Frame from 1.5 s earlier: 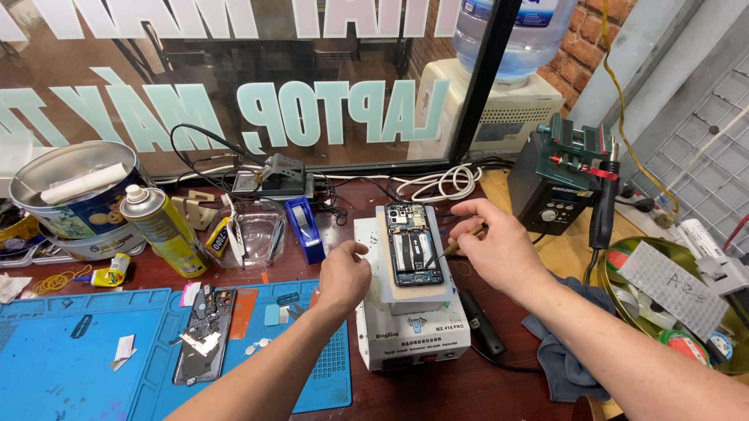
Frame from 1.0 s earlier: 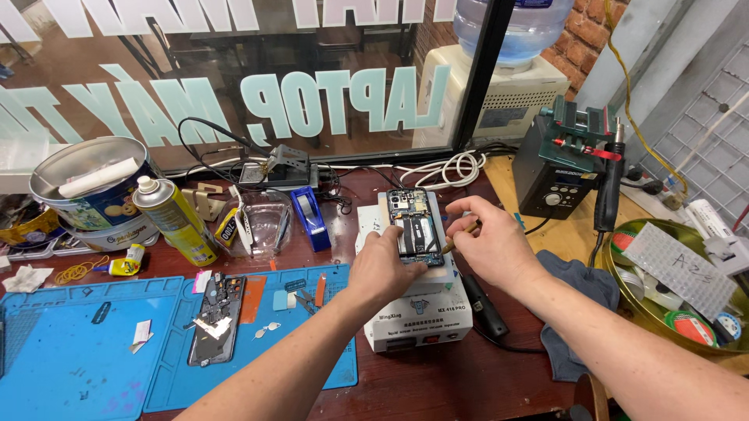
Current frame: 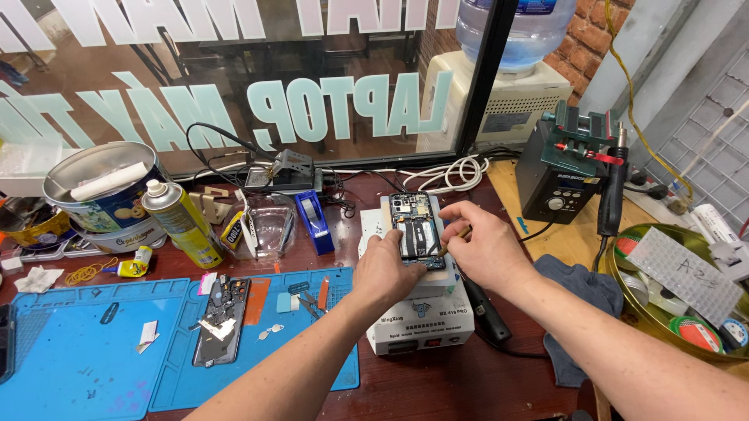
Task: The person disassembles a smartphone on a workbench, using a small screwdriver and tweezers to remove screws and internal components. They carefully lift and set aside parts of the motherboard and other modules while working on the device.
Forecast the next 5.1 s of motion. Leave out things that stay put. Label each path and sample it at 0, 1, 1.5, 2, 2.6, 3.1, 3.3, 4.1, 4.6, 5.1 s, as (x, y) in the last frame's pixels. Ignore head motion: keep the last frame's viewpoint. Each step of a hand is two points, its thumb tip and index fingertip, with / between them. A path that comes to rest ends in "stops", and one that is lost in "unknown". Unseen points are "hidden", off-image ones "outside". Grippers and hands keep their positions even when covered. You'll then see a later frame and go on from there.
small gold screwdriver: (452, 241) hidden hidden (442, 235) (446, 240) (452, 234) (462, 232) (464, 232) (457, 235) (398, 241)
left hand: (423, 272)/(396, 232) (424, 274)/(398, 235) (425, 272)/(399, 233) (425, 272)/(398, 234) (414, 269)/(401, 241) (417, 260)/(415, 259) (371, 245)/(373, 243) (372, 248)/(374, 234) (380, 216)/(382, 207) (397, 262)/(394, 259)
right hand: (453, 239)/(444, 216) (428, 236)/(421, 227) (434, 234)/(420, 225) (437, 235)/(425, 221) (444, 234)/(433, 216) (449, 229)/(445, 209) (463, 224)/(463, 203) (458, 228)/(458, 206) (449, 225)/(447, 206) (428, 239)/(426, 205)

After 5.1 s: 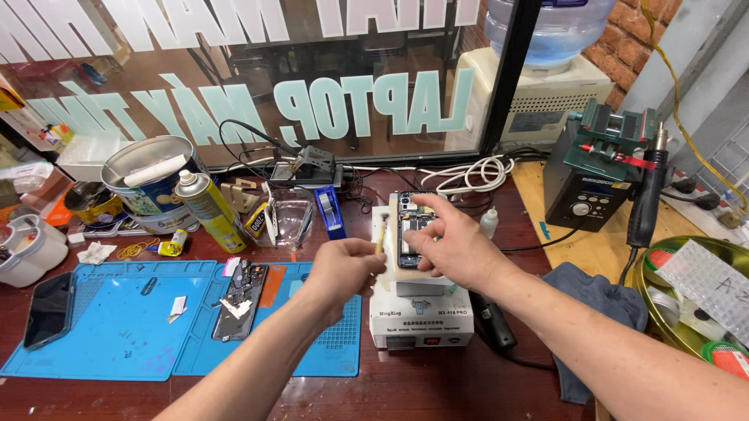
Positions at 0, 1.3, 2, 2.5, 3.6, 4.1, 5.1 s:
small gold screwdriver: (382, 237) (297, 219) stops
metal tweezers: hidden hidden (265, 189) (410, 206) (447, 271) (452, 271) (451, 254)
left hand: (383, 258)/(382, 256) (277, 221)/(275, 221) (270, 197)/(257, 205) (405, 206)/(409, 210) (414, 277)/(411, 268) stops
right hand: (407, 237)/(412, 204) (421, 206)/(428, 194) (459, 216)/(456, 211) (403, 206)/(400, 195) (450, 272)/(446, 272) (457, 269)/(452, 271) (434, 266)/(437, 265)

